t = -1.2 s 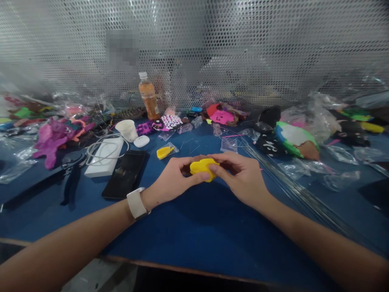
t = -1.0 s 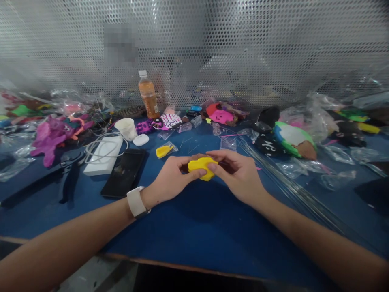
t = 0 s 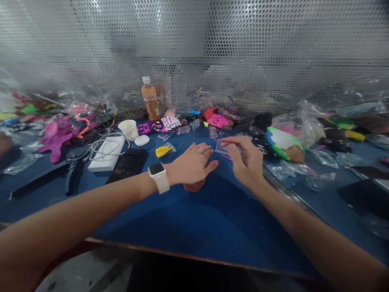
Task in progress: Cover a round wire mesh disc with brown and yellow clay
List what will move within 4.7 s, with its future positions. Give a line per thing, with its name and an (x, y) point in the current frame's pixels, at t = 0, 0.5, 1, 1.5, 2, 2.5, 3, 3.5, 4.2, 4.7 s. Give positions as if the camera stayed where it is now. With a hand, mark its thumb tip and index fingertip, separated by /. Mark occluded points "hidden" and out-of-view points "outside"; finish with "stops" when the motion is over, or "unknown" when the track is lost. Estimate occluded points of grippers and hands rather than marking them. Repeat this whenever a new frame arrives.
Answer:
left hand: (219, 165)/(214, 154) (230, 178)/(226, 159) (200, 143)/(206, 139) (155, 133)/(162, 129) (159, 134)/(166, 130) (163, 137)/(168, 128) (175, 148)/(178, 133) (178, 149)/(177, 130) (174, 147)/(175, 129) (158, 143)/(167, 121)
right hand: (229, 145)/(222, 142) (233, 146)/(222, 145) (216, 155)/(211, 145) (162, 196)/(158, 156) (158, 198)/(150, 175) (175, 158)/(168, 155) (175, 159)/(167, 155) (178, 161)/(167, 148) (169, 164)/(165, 153) (158, 180)/(155, 164)

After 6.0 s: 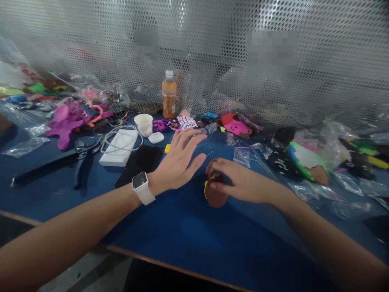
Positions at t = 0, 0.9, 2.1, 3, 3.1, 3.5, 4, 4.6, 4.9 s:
brown and yellow clay disc: (216, 192) (229, 182) (228, 186) (211, 181) (205, 181) (207, 164) (217, 177) (208, 175) (214, 176)
left hand: (204, 155)/(208, 140) (219, 182)/(225, 182) (215, 191)/(214, 188) (202, 186)/(197, 182) (198, 188)/(193, 183) (203, 178)/(207, 172) (211, 174)/(213, 167) (198, 177)/(195, 174) (207, 174)/(209, 171)
right hand: (213, 186)/(209, 180) (219, 183)/(217, 179) (231, 195)/(235, 193) (230, 182)/(225, 177) (228, 184)/(223, 178) (224, 186)/(221, 173) (226, 178)/(224, 172) (222, 182)/(219, 178) (224, 184)/(222, 179)

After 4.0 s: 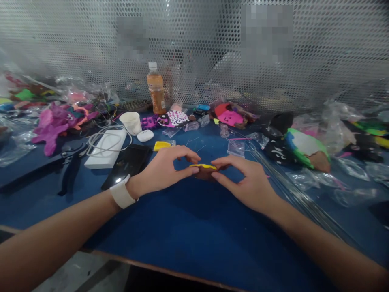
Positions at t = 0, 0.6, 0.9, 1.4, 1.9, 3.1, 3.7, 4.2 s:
brown and yellow clay disc: (204, 171) (196, 170) (203, 171) (198, 171) (203, 174) (207, 213) stops
left hand: (198, 168)/(200, 161) (186, 173)/(183, 170) (193, 169)/(196, 166) (192, 165)/(196, 163) (197, 178)/(199, 173) (249, 177)/(249, 164) (247, 215)/(243, 177) (236, 203)/(239, 174)
right hand: (214, 172)/(212, 166) (211, 176)/(208, 173) (215, 179)/(212, 174) (208, 172)/(205, 167) (211, 182)/(203, 174) (273, 153)/(266, 141) (264, 151)/(258, 140) (255, 154)/(252, 141)

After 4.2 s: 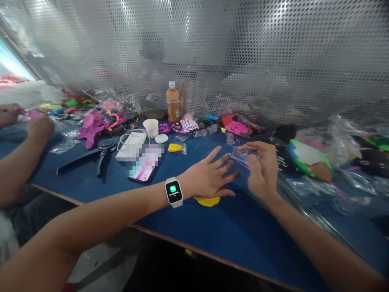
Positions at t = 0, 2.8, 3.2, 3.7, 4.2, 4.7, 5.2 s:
brown and yellow clay disc: (208, 200) (205, 192) (210, 194) (218, 170) stops
left hand: (235, 195)/(239, 173) (177, 221)/(179, 224) (191, 192)/(197, 187) (218, 164)/(220, 163) (215, 165)/(216, 166) (218, 164)/(217, 164) (217, 165)/(218, 164)
right hand: (249, 155)/(248, 145) (193, 199)/(195, 188) (202, 202)/(204, 189) (220, 165)/(221, 160) (220, 166)/(217, 165) stops

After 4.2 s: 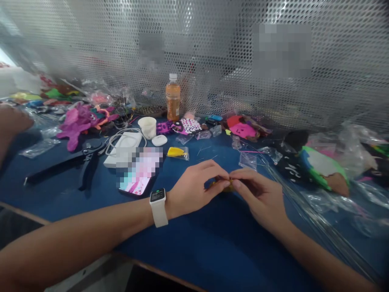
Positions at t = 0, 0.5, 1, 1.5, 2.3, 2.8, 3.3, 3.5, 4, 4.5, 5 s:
brown and yellow clay disc: (226, 186) (226, 185) (228, 187) (227, 187) (228, 187) (228, 183) (228, 184) (228, 184) (228, 184) (229, 183) (232, 209)
left hand: (228, 182)/(229, 183) (232, 181)/(231, 179) (230, 181)/(232, 180) (230, 180)/(231, 178) (229, 181)/(234, 182) (228, 180)/(232, 172) (226, 180)/(232, 175) (225, 179)/(230, 175) (227, 183)/(233, 180) (228, 188)/(222, 189) (227, 191)/(228, 186)
right hand: (233, 181)/(230, 180) (233, 180)/(231, 180) (233, 181)/(232, 180) (233, 181)/(231, 180) (232, 181)/(233, 182) (235, 178)/(234, 179) (239, 178)/(237, 181) (239, 177)/(235, 176) (233, 183)/(230, 177) (229, 183)/(228, 176) (259, 181)/(241, 179)

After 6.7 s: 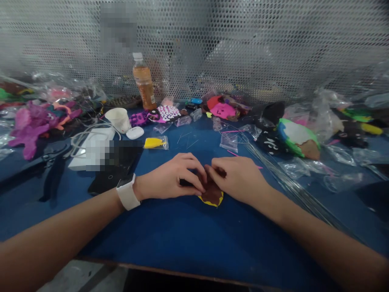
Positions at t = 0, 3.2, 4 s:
left hand: (202, 194)/(204, 197) (211, 211)/(215, 210) (206, 183)/(202, 181)
right hand: (209, 167)/(223, 178) (232, 150)/(233, 148) (213, 180)/(210, 173)

